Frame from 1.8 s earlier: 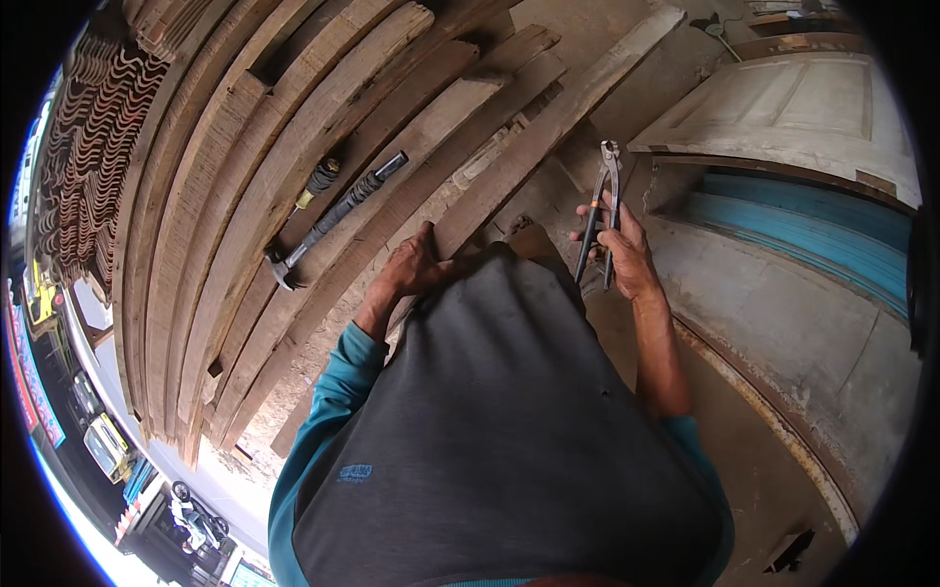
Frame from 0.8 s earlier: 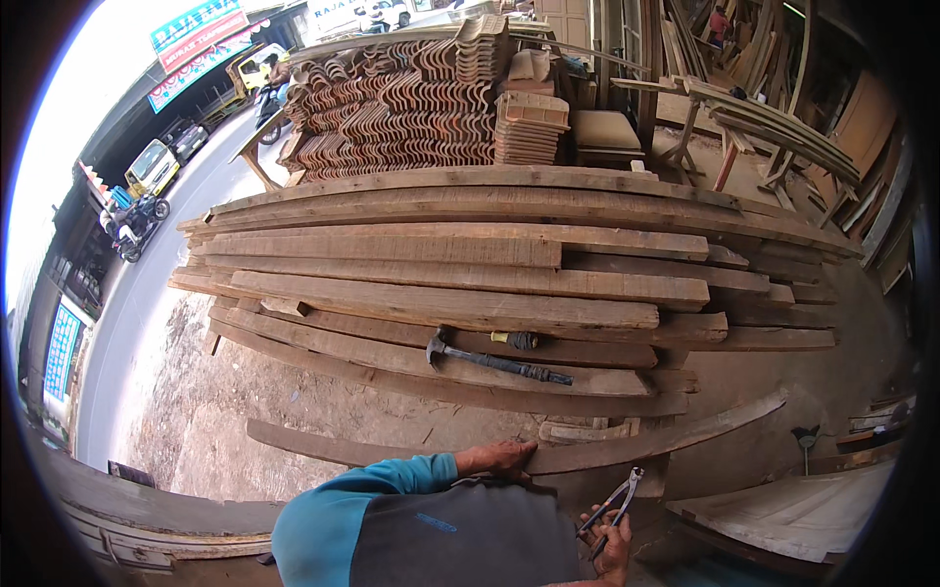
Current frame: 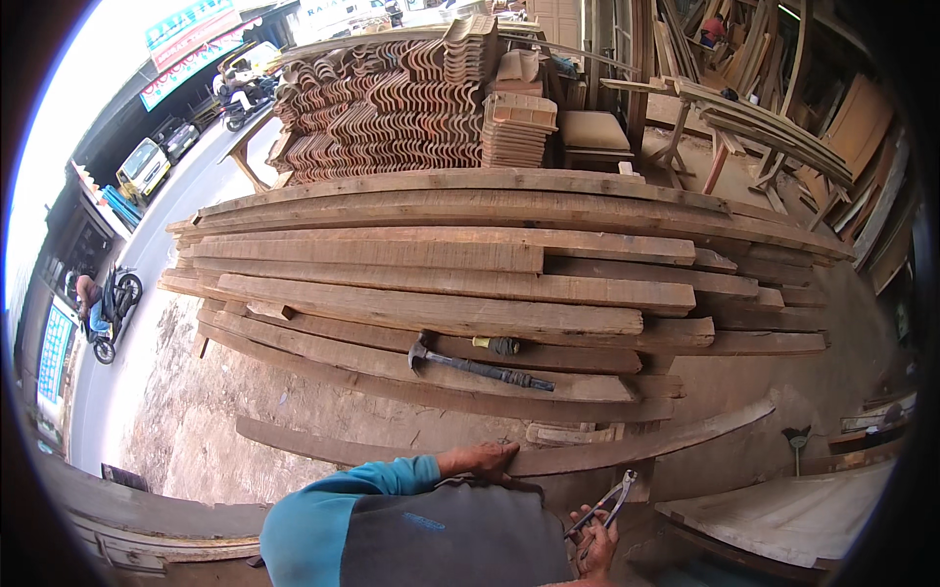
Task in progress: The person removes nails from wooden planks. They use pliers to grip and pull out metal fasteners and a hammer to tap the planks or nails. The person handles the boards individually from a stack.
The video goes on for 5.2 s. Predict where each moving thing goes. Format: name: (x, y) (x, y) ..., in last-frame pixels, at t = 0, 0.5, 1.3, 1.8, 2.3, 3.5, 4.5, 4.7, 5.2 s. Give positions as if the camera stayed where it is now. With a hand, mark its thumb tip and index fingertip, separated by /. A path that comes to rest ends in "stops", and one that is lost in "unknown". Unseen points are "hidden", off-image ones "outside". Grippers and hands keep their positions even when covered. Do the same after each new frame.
metal pincer pliers: (608, 503) (614, 504) (604, 503) (599, 502) (596, 497) (603, 503) (592, 501) (583, 502) (569, 512)
long thin wooden plank with pale end: (517, 462) (540, 461) (518, 454) (515, 454) (538, 449) (531, 466) (529, 472) (528, 472) (543, 471)
left hand: (514, 483)/(509, 454) (511, 486)/(508, 455) (506, 471)/(511, 445) (503, 472)/(508, 444) (499, 465)/(501, 439) (501, 487)/(501, 458) (495, 489)/(505, 461) (498, 485)/(512, 456) (518, 473)/(528, 458)
right hand: (595, 524)/(601, 511) (602, 533)/(607, 512) (608, 526)/(603, 511) (610, 518)/(606, 500) (593, 507)/(581, 508) (600, 513)/(590, 514) (582, 521)/(573, 520) (566, 522)/(558, 521) (544, 523)/(543, 520)

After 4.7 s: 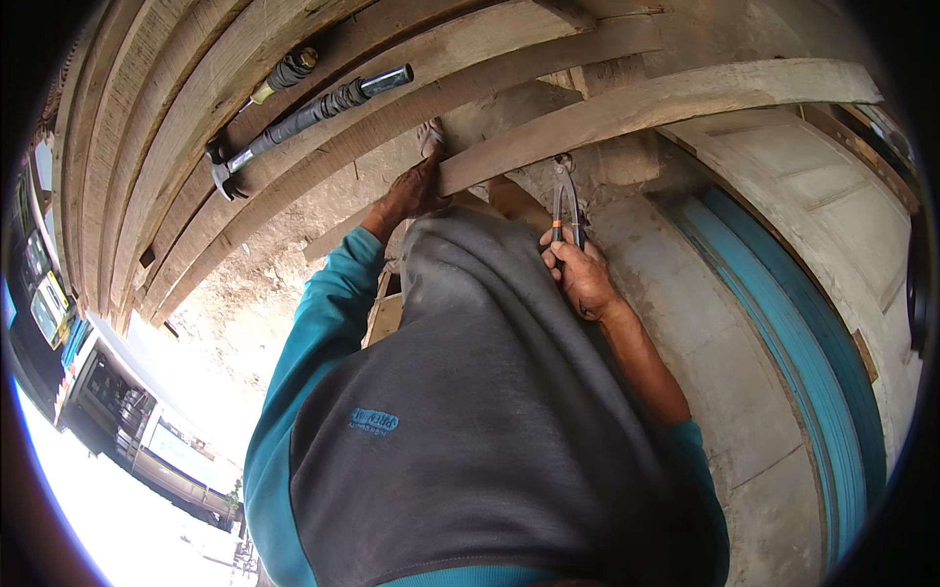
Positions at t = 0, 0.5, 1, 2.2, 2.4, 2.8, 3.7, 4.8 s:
metal pincer pliers: (566, 203) (553, 204) (548, 199) (547, 200) (547, 195) (546, 199) (525, 186) (534, 189)
long thin wooden plank with pale end: (477, 164) (497, 146) (511, 138) (503, 144) stops
left hand: (452, 202)/(445, 156) (469, 165)/(470, 138) (487, 159)/(477, 124) (477, 162)/(473, 131) stops
right hand: (554, 244)/(544, 243) (531, 236)/(528, 228) (528, 235)/(525, 226) (538, 237)/(539, 215) (539, 240)/(533, 217) (535, 231)/(530, 224) (492, 207)/(487, 206) (506, 210)/(505, 215)

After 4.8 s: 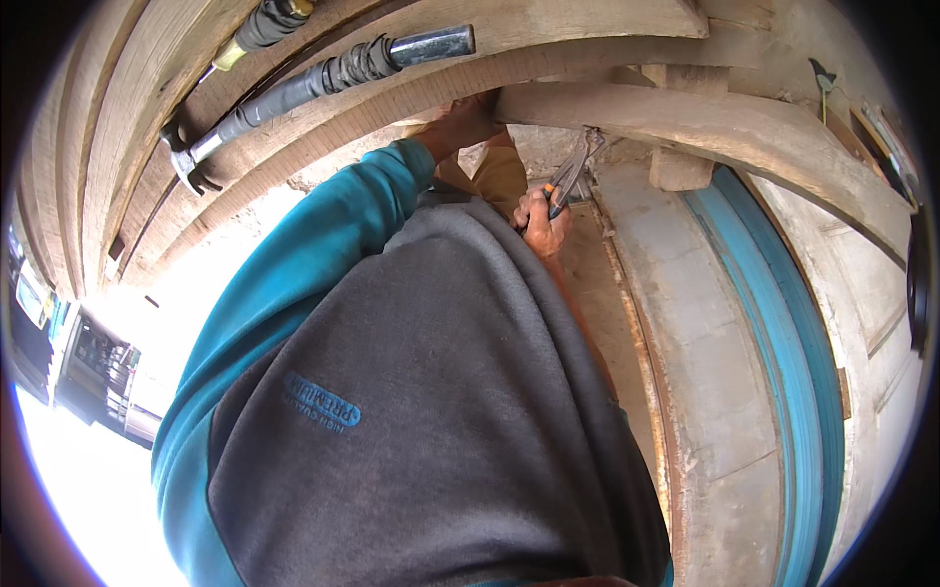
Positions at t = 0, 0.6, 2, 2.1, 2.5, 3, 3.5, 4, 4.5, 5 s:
metal pincer pliers: (570, 170) (559, 176) outside stops
claw hammer with wrapped handle: (305, 88) (305, 88) (143, 259) (116, 275) outside (707, 460) (672, 450) (702, 431) (651, 394) (768, 316)
long thin wooden plank with pale end: (532, 103) (532, 96) (433, 201) (426, 207) (428, 213) (480, 211) (432, 202) (426, 198) (417, 206) (423, 196)
left hand: (497, 120)/(499, 88) (497, 116)/(500, 83) (441, 212)/(436, 168) (436, 220)/(435, 173) (441, 230)/(432, 191) (469, 244)/(460, 203) (458, 219)/(440, 181) (455, 213)/(436, 178) (446, 223)/(424, 190) (449, 213)/(428, 172)
right hand: (532, 187)/(530, 191) (530, 211)/(521, 203) (119, 305)/(116, 297) (81, 333)/(102, 326) unknown

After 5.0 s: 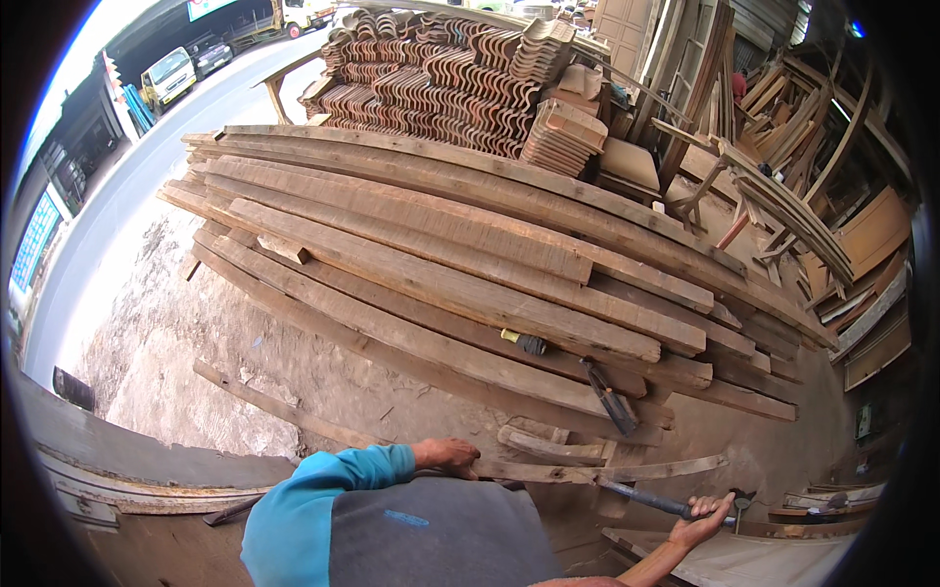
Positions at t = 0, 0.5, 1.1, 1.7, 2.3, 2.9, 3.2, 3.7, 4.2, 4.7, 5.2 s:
claw hammer with wrapped handle: (661, 503) (628, 528) (600, 502) (584, 497) (571, 507) (581, 488) (538, 452) (492, 401) (485, 394) (506, 432) (492, 436)
long thin wooden plank with pale end: (463, 467) (460, 479) (428, 469) (421, 452) (445, 452) (430, 388) (395, 322) (410, 282) (429, 248) (442, 247) (442, 247)
shorter thick wooden plank: (389, 217) (389, 217) (389, 217) (389, 217) (389, 217) (389, 217) (389, 217) (389, 217) (389, 217) (389, 217) (424, 224)
left hand: (474, 481)/(472, 460) (465, 492)/(462, 474) (457, 479)/(456, 466) (435, 458)/(436, 445) (439, 456)/(444, 438) (420, 371)/(443, 345) (379, 305)/(401, 278) (352, 265)/(375, 231) (359, 248)/(369, 218) (378, 218)/(388, 191) (380, 218)/(403, 202)
right hand: (737, 496)/(716, 508) (670, 478)/(660, 496) (577, 490)/(585, 501) (573, 465)/(586, 473) (594, 461)/(596, 468) (613, 436)/(618, 439) (527, 443)/(569, 394) (489, 321)/(507, 336) (473, 318)/(502, 319) (504, 364)/(513, 366) (502, 373)/(508, 376)

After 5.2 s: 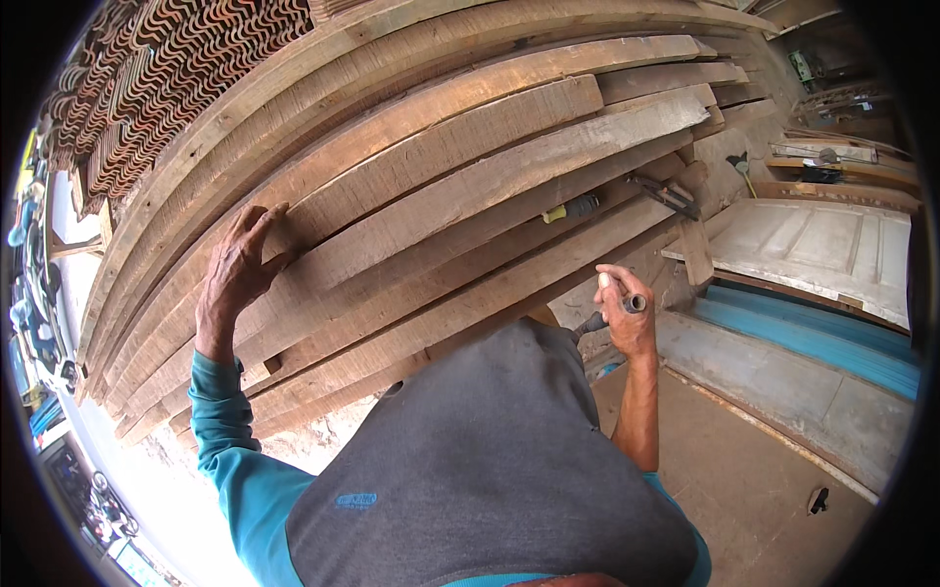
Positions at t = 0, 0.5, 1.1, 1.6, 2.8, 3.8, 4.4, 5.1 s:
claw hammer with wrapped handle: (608, 314) (638, 206) (645, 192) (594, 270) (515, 260) stops
shorter thick wooden plank: (341, 201) (345, 201) (332, 212) (353, 195) (303, 232) (296, 285) (504, 338) (459, 339)
left hand: (285, 252)/(283, 206) (291, 257)/(282, 206) (290, 251)/(266, 220) (283, 248)/(263, 219) (295, 253)/(257, 226) (185, 342)/(195, 338) (319, 390)/(315, 362) (508, 308)/(494, 308)
right hand: (602, 278)/(600, 269) (620, 123)/(618, 140) (613, 110)/(621, 134) (525, 273)/(535, 270) (562, 68)/(582, 82) (715, 101)/(702, 96) (739, 218)/(724, 221) (606, 260)/(593, 226)

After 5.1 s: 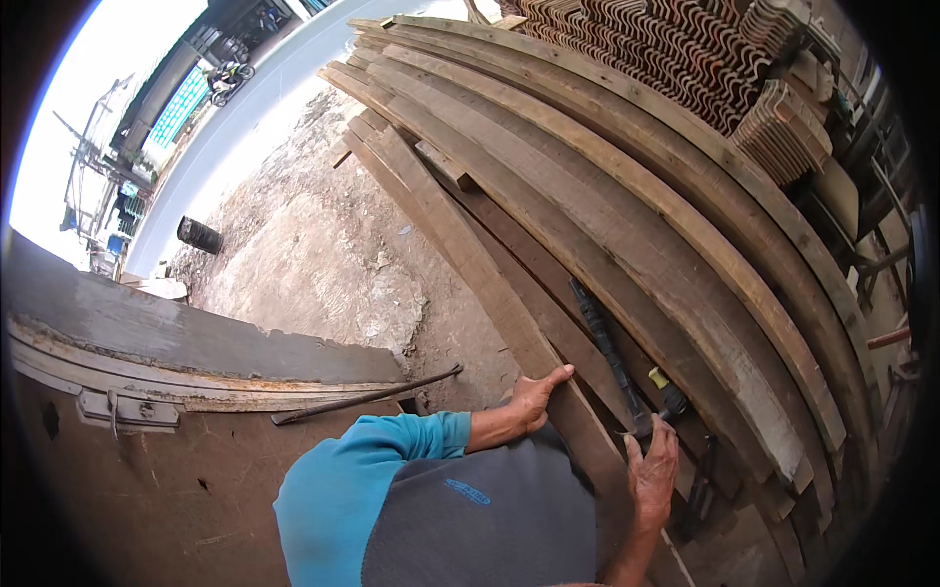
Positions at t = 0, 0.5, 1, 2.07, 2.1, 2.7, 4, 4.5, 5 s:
claw hammer with wrapped handle: (609, 357) (609, 350) (629, 411) outside outside (632, 540) (636, 534) (634, 535) (618, 550)
shorter thick wooden plank: (526, 338) (510, 318) (515, 330) (586, 443) (587, 440) (563, 412) (586, 439) (605, 468) (624, 489)
left hand: (566, 368)/(558, 364) (568, 376)/(562, 389) (569, 375)/(563, 388) (576, 419)/(570, 423) (577, 413)/(567, 424) (574, 424)/(558, 444) (509, 317)/(509, 319) (561, 446)/(589, 432) (595, 470)/(635, 488)
right hand: (634, 442)/(660, 416) (630, 409)/(642, 396) (621, 471)/(635, 470) outside outside (630, 521)/(625, 515) (636, 507)/(619, 501) (633, 507)/(616, 502) (608, 529)/(594, 524)

